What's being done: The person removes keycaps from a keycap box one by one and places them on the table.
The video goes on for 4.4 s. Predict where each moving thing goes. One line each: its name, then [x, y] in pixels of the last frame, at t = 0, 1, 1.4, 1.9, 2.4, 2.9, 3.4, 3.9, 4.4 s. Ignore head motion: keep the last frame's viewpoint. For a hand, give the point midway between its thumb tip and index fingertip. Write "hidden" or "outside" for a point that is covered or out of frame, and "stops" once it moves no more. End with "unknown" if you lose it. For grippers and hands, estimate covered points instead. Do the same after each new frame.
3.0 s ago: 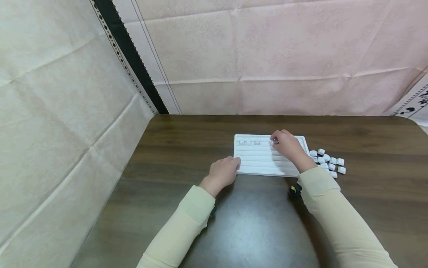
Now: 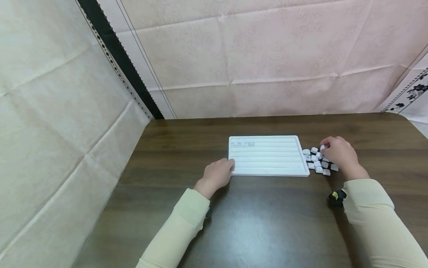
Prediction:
right hand: [320, 148] [319, 145] [312, 143] [299, 141] [284, 140] [273, 140] [258, 140] [250, 142] [249, 144]

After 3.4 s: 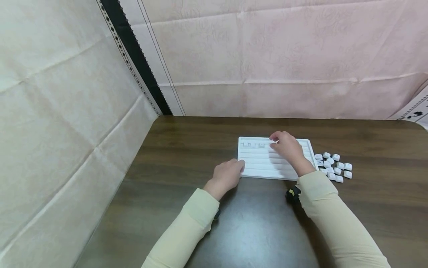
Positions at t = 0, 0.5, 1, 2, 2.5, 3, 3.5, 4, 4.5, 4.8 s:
white keycap: [261, 145] [261, 145] [261, 145] [267, 145] [276, 143] [284, 144] [299, 147] [312, 148] [332, 152] [341, 153]
right hand: [269, 142] [261, 144] [259, 145] [264, 144] [272, 144] [280, 144] [294, 147] [306, 148] [328, 152] [337, 153]

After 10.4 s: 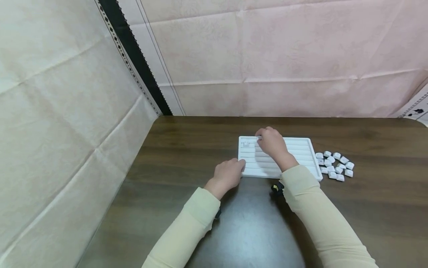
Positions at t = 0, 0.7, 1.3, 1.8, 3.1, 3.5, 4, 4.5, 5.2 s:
white keycap: [259, 138] [291, 137] [316, 145] [331, 154] hidden hidden [336, 163] stops
right hand: [257, 138] [286, 138] [310, 145] [328, 154] [325, 148] [312, 145] [291, 142] [273, 143] [251, 140]

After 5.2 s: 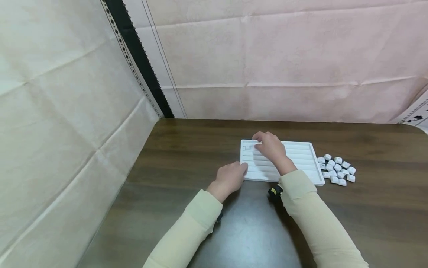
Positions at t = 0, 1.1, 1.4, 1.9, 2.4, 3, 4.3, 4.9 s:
white keycap: [248, 147] [249, 146] [254, 145] [263, 145] [278, 145] [294, 147] [352, 161] [363, 173]
right hand: [253, 143] [248, 145] [252, 144] [261, 145] [275, 145] [290, 147] [348, 160] [362, 171]

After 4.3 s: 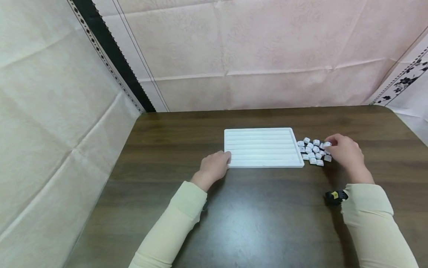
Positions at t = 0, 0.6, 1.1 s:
white keycap: [328, 144] [338, 155] [337, 155]
right hand: [324, 144] [337, 153] [338, 151]

